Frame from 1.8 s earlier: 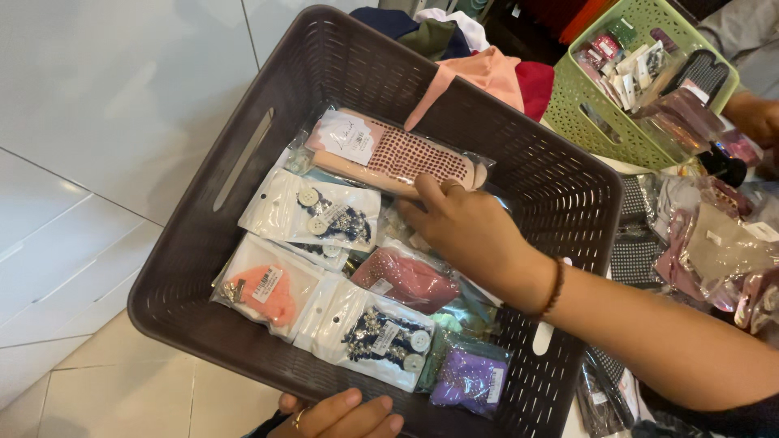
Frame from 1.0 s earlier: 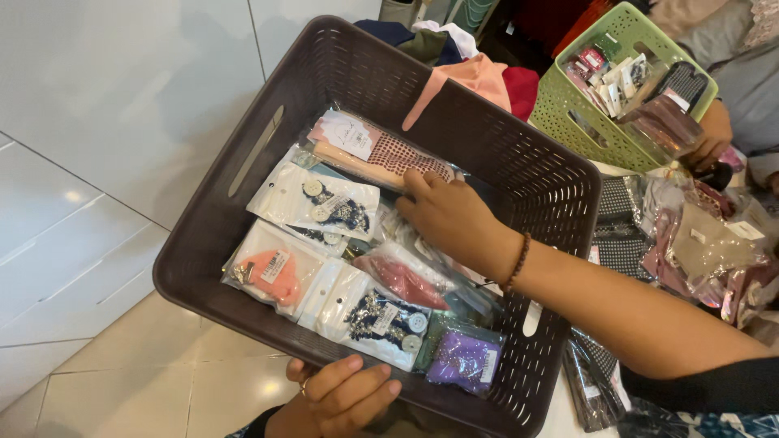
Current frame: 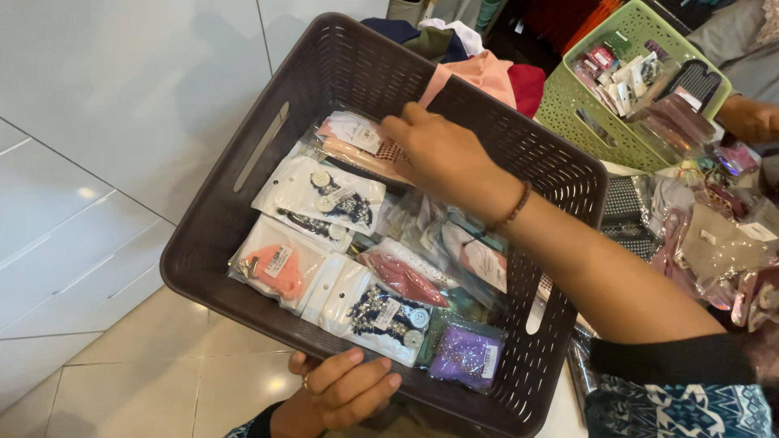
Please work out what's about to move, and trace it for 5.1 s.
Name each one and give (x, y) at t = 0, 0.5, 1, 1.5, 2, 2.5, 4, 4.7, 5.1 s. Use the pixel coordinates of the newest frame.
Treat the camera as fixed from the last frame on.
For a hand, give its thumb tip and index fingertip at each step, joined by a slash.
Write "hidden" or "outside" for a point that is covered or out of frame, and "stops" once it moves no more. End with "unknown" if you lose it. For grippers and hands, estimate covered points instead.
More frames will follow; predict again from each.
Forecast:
peach dotted socks pack: (383, 150) (391, 150) (385, 113) (378, 148) (382, 155) (390, 148) stops
peach dotted socks pack: hidden hidden hidden hidden hidden hidden (574, 300) (563, 299) (601, 342)
black dotted socks pack: hidden hidden hidden hidden hidden hidden (596, 246) (600, 231) (593, 242)
left hand: (376, 390)/(397, 383) (380, 395)/(396, 379) (381, 402)/(402, 380) (382, 389)/(404, 378) (376, 392)/(402, 376) (384, 388)/(394, 369) (556, 264)/(538, 235) (555, 258)/(531, 215) (568, 361)/(554, 327)
right hand: (398, 163)/(393, 142) (410, 191)/(419, 164) (374, 138)/(416, 121) (445, 185)/(396, 159) (438, 165)/(375, 138) (467, 165)/(414, 148) (634, 426)/(671, 422) (634, 422)/(671, 416) (631, 422)/(668, 416)

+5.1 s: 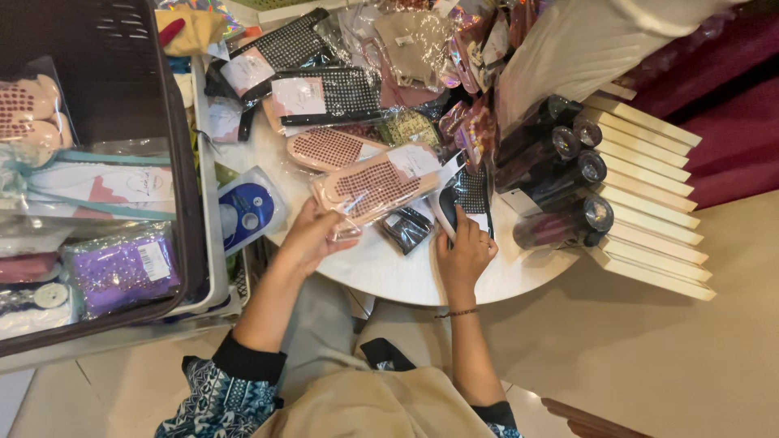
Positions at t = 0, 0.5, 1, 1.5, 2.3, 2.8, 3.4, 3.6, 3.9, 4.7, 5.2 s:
peach dotted socks pack: (377, 183) (410, 233) (382, 194) (385, 195) (385, 197) (386, 196) (386, 197) (386, 198) (387, 198) (386, 199) (380, 207)
white and black barcode scanner: (447, 198) (462, 209) (464, 216) (420, 275) (427, 269) (426, 262) (415, 230) (418, 235) (419, 237) (424, 246) (421, 262)
left hand: (343, 216)/(332, 196) (376, 272)/(386, 251) (368, 253)/(364, 221) (367, 252)/(365, 231) (368, 253)/(365, 229) (367, 254)/(367, 232) (367, 256)/(363, 222) (367, 257)/(362, 221) (366, 255)/(364, 221) (368, 257)/(366, 225) (359, 273)/(358, 239)
right hand: (443, 231)/(458, 208) (446, 235)/(466, 212) (445, 254)/(453, 245) (390, 319)/(392, 337) (393, 315)/(394, 311) (391, 308)/(394, 302) (392, 270)/(391, 283) (395, 272)/(393, 286) (393, 278)/(392, 293) (394, 291)/(396, 287) (415, 287)/(401, 262)

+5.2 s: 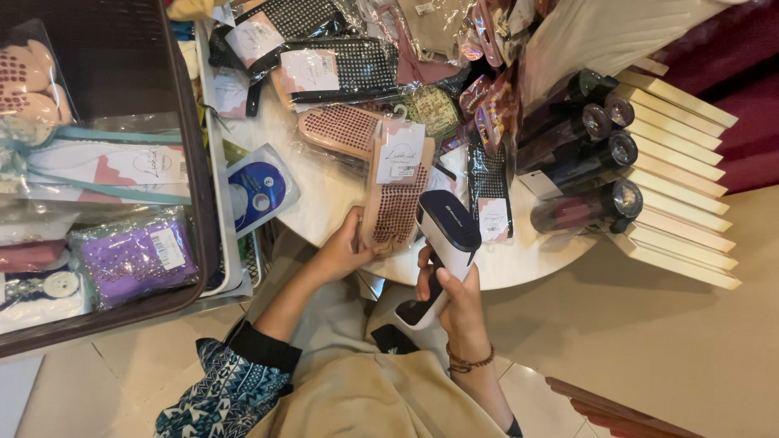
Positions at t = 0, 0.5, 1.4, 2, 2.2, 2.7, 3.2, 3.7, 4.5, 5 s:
peach dotted socks pack: (397, 185) (398, 184) (397, 196) (398, 194) (373, 184) (4, 98) outside outside outside outside
white and black barcode scanner: (447, 243) (447, 245) (430, 226) (460, 261) (444, 274) (244, 116) outside outside (198, 18) (508, 196)
left hand: (377, 253)/(375, 218) (383, 252)/(379, 217) (380, 257)/(379, 226) (386, 261)/(378, 233) (370, 283)/(360, 241) outside outside outside (118, 247)/(142, 228) (378, 202)/(388, 190)
right hand: (441, 270)/(425, 243) (429, 269)/(427, 268) (411, 245)/(414, 255) (443, 294)/(438, 251) (439, 316)/(417, 270) (263, 194)/(254, 135) outside outside (225, 128)/(226, 28) (500, 203)/(497, 206)

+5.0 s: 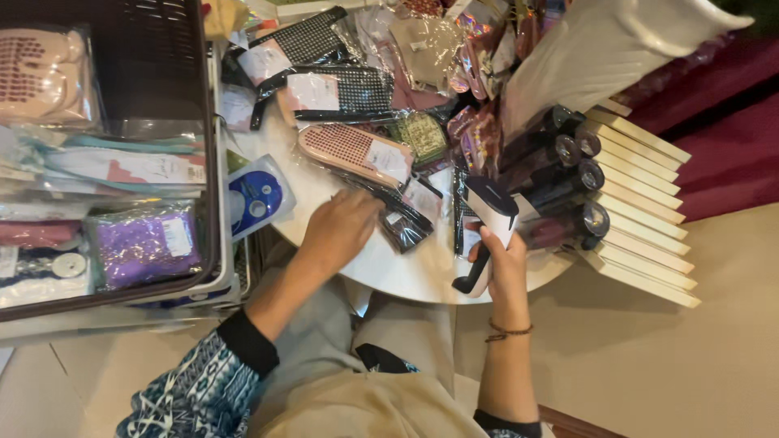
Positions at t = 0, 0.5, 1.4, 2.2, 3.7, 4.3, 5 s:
peach dotted socks pack: (354, 152) (365, 154) (396, 191) (383, 230) (387, 229) (382, 232) (150, 235)
white and black barcode scanner: (489, 219) (489, 267) (487, 265) (470, 271) (442, 323) (441, 304) (410, 187)
left hand: (370, 220)/(380, 209) (380, 176)/(382, 139) (403, 181)/(386, 151) (368, 209)/(379, 201) (371, 218)/(380, 197) (367, 229)/(379, 200) (54, 249)/outside
right hand: (482, 225)/(479, 228) (503, 272)/(481, 253) (503, 267)/(478, 252) (470, 273)/(455, 269) (434, 370)/(416, 352) (438, 339)/(453, 285) (418, 221)/(406, 134)

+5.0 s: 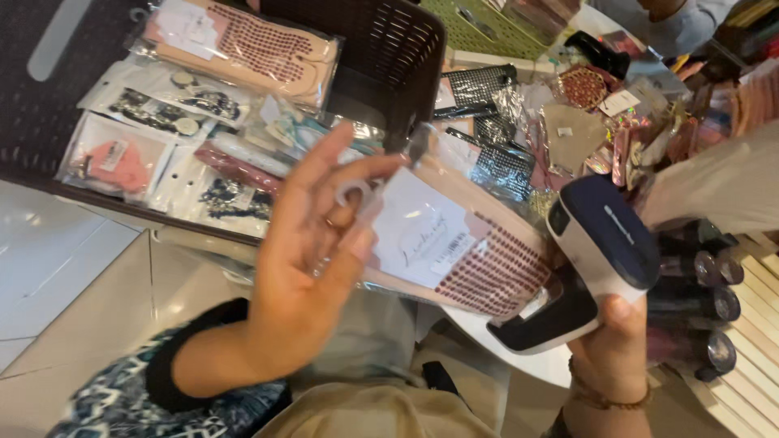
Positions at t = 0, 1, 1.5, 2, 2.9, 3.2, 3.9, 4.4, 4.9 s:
peach dotted socks pack: (453, 243) (228, 21) (226, 33) (248, 37) (431, 90) stops
black dotted socks pack: (586, 285) (586, 285) (586, 285) (586, 285) (586, 285) (586, 285) (578, 291) (535, 329) (509, 336)
white and black barcode scanner: (596, 262) (315, 8) (318, 39) (357, 1) (604, 312) (594, 354) (586, 377) stops
left hand: (370, 226)/(339, 129) (211, 31)/outside (252, 106)/(241, 34) (261, 92)/(257, 51) (414, 282)/(475, 213) (533, 345)/(568, 329) (538, 340)/(570, 322) (487, 343)/(502, 346) (456, 335)/(442, 328)
right hand: (613, 299)/(595, 211) (288, 25)/(309, 23) (293, 67)/(322, 36) (318, 15)/(341, 23) (616, 303)/(598, 296) (615, 345)/(593, 330) (605, 380)/(585, 348) (606, 390)/(583, 362) (607, 389)/(583, 363)

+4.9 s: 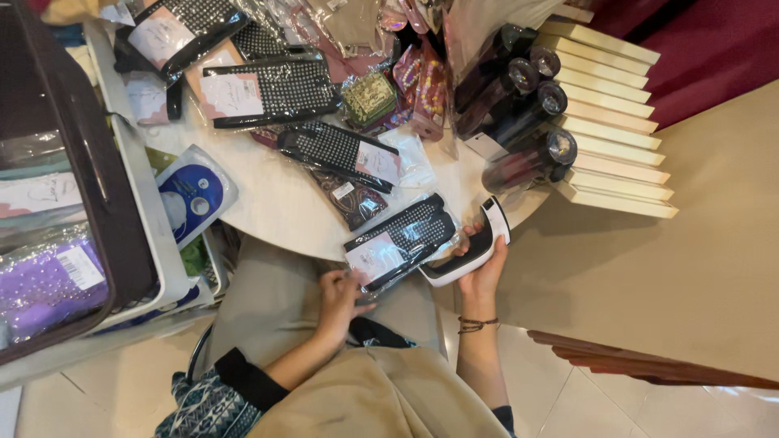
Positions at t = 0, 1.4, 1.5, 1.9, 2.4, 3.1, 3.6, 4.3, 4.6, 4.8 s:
black dotted socks pack: (399, 243) (316, 211) (314, 208) (319, 213) (317, 215) (308, 233) (266, 233) outside outside outside
white and black barcode scanner: (481, 241) (395, 277) (379, 284) (375, 292) (380, 291) (397, 153) (366, 167) hidden hidden hidden
left hand: (353, 273)/(343, 272) (266, 187)/(282, 166) (267, 186)/(282, 166) (278, 188)/(295, 174) (282, 188)/(298, 169) (259, 200)/(261, 179) (146, 263)/(152, 213) outside outside outside
right hand: (501, 235)/(477, 224) (382, 321)/(374, 279) (369, 330)/(361, 301) (368, 340)/(363, 307) (376, 334)/(363, 305) (393, 186)/(413, 140) (343, 221)/(336, 164) outside outside outside

